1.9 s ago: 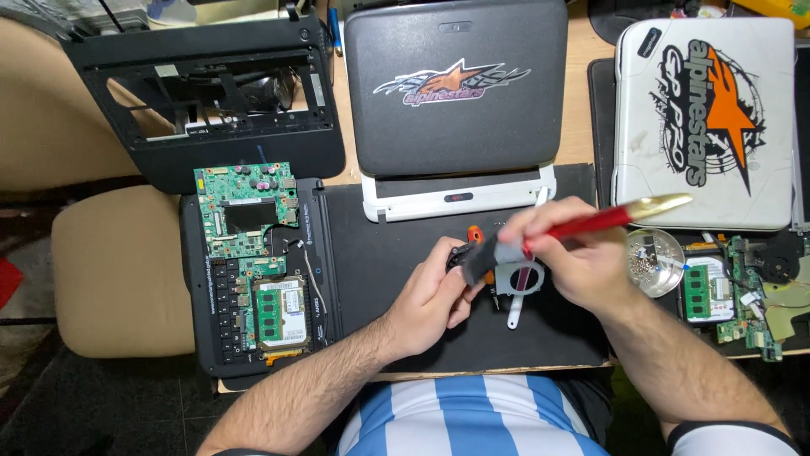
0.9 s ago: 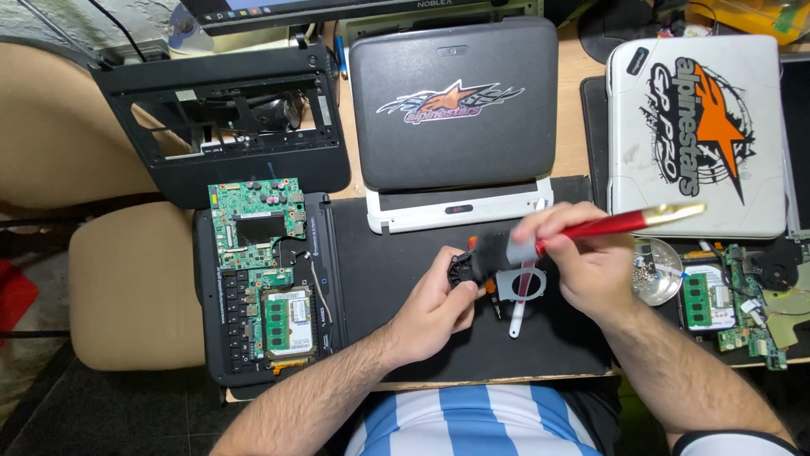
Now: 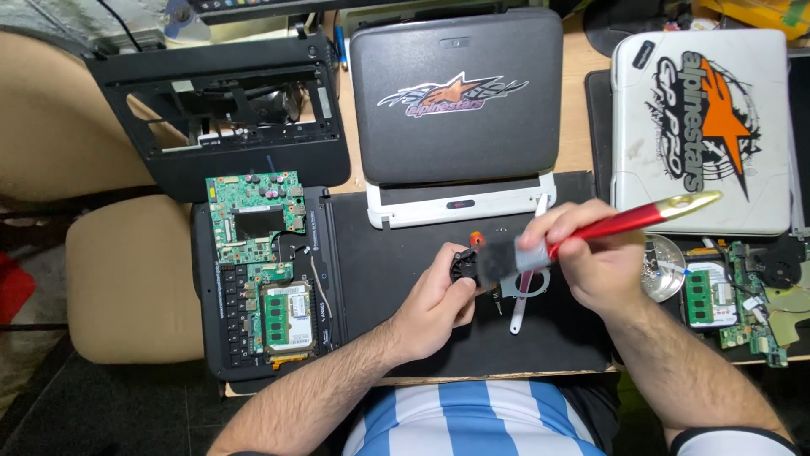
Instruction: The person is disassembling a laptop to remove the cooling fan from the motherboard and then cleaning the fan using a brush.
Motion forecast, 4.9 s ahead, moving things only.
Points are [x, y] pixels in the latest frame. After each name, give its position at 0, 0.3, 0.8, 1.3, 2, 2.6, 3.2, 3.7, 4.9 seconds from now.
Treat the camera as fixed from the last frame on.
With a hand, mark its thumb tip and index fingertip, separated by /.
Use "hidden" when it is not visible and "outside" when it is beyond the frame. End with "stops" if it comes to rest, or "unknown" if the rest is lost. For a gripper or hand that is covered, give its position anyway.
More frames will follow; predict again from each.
red-handled paintbrush: [585, 234] [568, 241] [566, 222] [579, 228] [561, 225] [563, 230] [558, 223] [578, 236] [584, 214]
left hand: [463, 279]/[478, 277] [479, 283]/[481, 275] [472, 277]/[478, 277] [468, 276]/[478, 277] [462, 273]/[479, 277] [479, 275]/[472, 279] [472, 276]/[477, 280] [470, 273]/[476, 276] [455, 268]/[470, 278]
right hand: [561, 240]/[549, 237] [523, 252]/[523, 247] [524, 220]/[529, 218] [556, 231]/[547, 232] [520, 230]/[524, 229] [526, 236]/[529, 232] [520, 225]/[524, 225] [549, 246]/[541, 239] [547, 212]/[546, 212]

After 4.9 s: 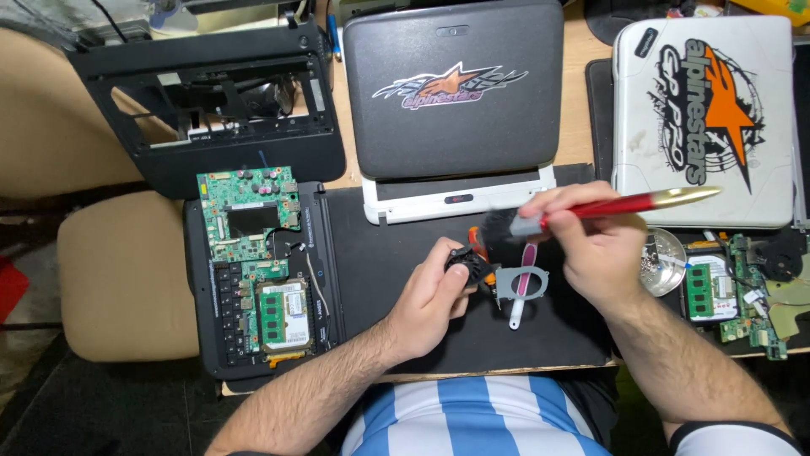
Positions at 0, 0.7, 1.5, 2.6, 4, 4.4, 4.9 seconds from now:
red-handled paintbrush: [589, 210] [571, 228] [589, 233] [590, 226] [567, 232] [563, 217] [588, 218]
left hand: [456, 264]/[471, 275] [477, 272]/[475, 275] [476, 275]/[477, 280] [469, 273]/[477, 278] [475, 273]/[476, 279] [471, 273]/[476, 280] [464, 266]/[468, 272]
right hand: [550, 208]/[549, 208] [526, 228]/[535, 223] [560, 241]/[558, 238] [549, 231]/[554, 229] [532, 237]/[535, 232] [524, 220]/[531, 219] [569, 219]/[563, 220]

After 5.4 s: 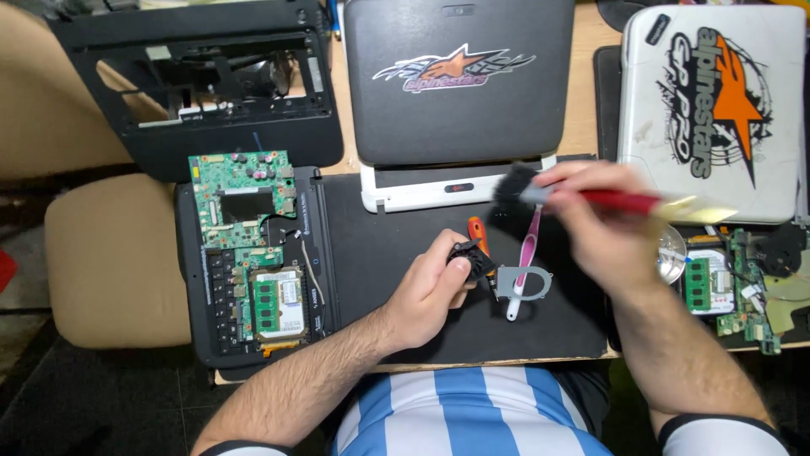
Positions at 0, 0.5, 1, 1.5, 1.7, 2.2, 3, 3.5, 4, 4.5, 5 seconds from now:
red-handled paintbrush: [601, 199] [602, 165] [574, 167] stops
black laptop cooling fan: [471, 260] [465, 265] [450, 254] [433, 243] [435, 234] [453, 232] [461, 242] [470, 241] [438, 262] [430, 271] [437, 258]
metal fan cover plate: [523, 282] [523, 282] [504, 269] [489, 270] [480, 257] [475, 242] [471, 251] [472, 246] [438, 266] [430, 273] [439, 261]
left hand: [464, 258]/[467, 266] [466, 260]/[469, 271] [463, 262]/[455, 250] [457, 267]/[430, 210] [456, 259]/[437, 205] [461, 255]/[443, 207] [459, 258]/[469, 226] [456, 248]/[479, 231] [428, 243]/[404, 234] [423, 298]/[423, 291] [437, 277]/[438, 274]
right hand: [555, 193]/[568, 189] [607, 178]/[581, 164] [542, 252]/[526, 221] [488, 263]/[481, 255] [479, 249]/[465, 229] [471, 273]/[470, 213] [469, 265]/[472, 221] [470, 263]/[475, 232] [439, 280]/[453, 263] [482, 238]/[488, 233] [495, 253]/[513, 237]

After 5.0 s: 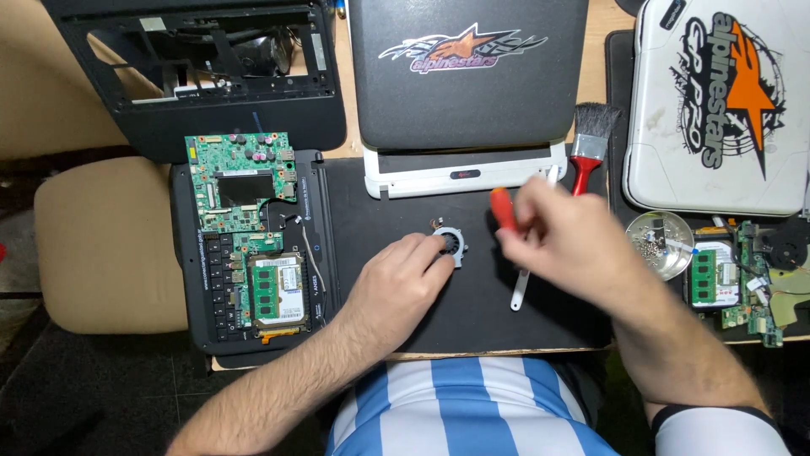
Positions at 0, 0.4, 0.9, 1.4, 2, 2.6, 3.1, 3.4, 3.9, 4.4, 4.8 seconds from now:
black laptop cooling fan: [447, 244] [468, 228] [467, 224] [466, 225] [466, 225] [465, 226] [470, 233] stops
metal fan cover plate: [449, 247] [470, 227] [469, 223] [469, 224] [469, 224] [469, 225] [473, 238] [472, 234] stops
orange-handled screwdriver: [505, 215] [559, 179] [551, 176] [552, 173] [551, 173] [532, 192] [537, 193] [522, 204] [522, 205] [520, 205] [521, 199]
left hand: [446, 264]/[447, 261] [473, 251]/[474, 249] [472, 248]/[476, 242] [469, 247]/[475, 241] [470, 247]/[475, 242] [473, 247]/[472, 243] [475, 256]/[472, 239] [476, 253]/[466, 254] [477, 248]/[476, 242] [479, 248]/[468, 248] [476, 248]/[469, 249]
right hand: [506, 240]/[526, 224] [545, 195]/[548, 164] [537, 187]/[551, 162] [536, 184]/[550, 161] [536, 183]/[551, 161] [515, 210]/[528, 175] [521, 208]/[538, 165] [506, 232]/[515, 175] [509, 227]/[514, 175] [507, 227]/[513, 173] [510, 222]/[519, 166]

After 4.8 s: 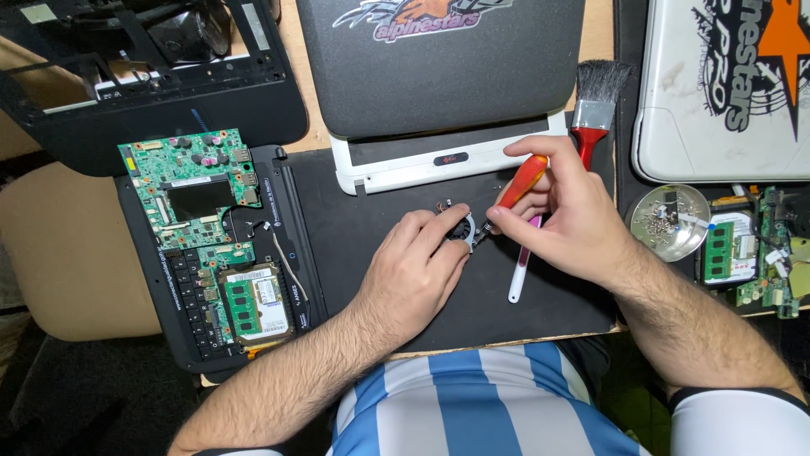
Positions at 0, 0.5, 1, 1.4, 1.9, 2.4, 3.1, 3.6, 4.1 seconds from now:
orange-handled screwdriver: [514, 193] [524, 180] [521, 180] [519, 180] [521, 178] [524, 175] [524, 193] [515, 208] [508, 223]
left hand: [466, 248]/[459, 249] [466, 254]/[464, 252] [471, 251]/[465, 251] [474, 252]/[465, 251] [475, 250]/[478, 233] [471, 247]/[481, 226] [470, 250]/[475, 235] stops
right hand: [502, 215]/[511, 151] [509, 200]/[523, 136] [508, 197]/[523, 133] [508, 196]/[522, 133] [506, 197]/[521, 134] [508, 195]/[524, 129] [501, 209]/[517, 152] [496, 216]/[498, 172] [494, 228]/[488, 205]

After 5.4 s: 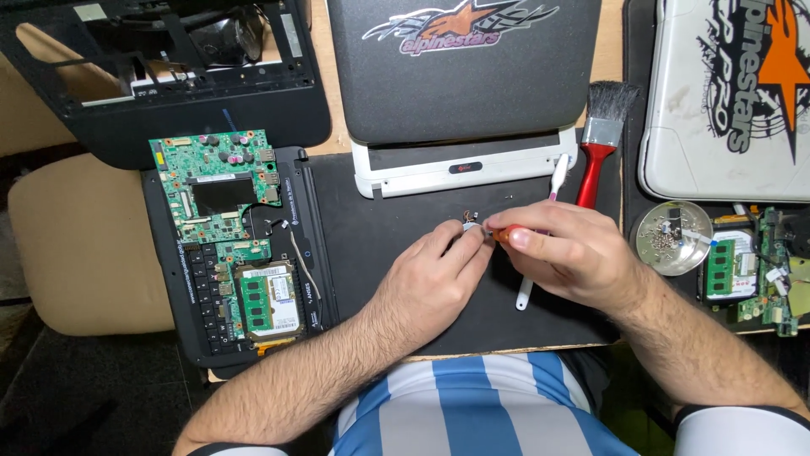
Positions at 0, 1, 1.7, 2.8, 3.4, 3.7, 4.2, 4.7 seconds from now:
right hand: [500, 239]/[504, 235] [500, 234]/[512, 230] [498, 234]/[514, 227] [499, 236]/[514, 231] [501, 237]/[519, 231] [502, 238]/[517, 231] [498, 239]/[512, 232] [501, 234]/[525, 222]

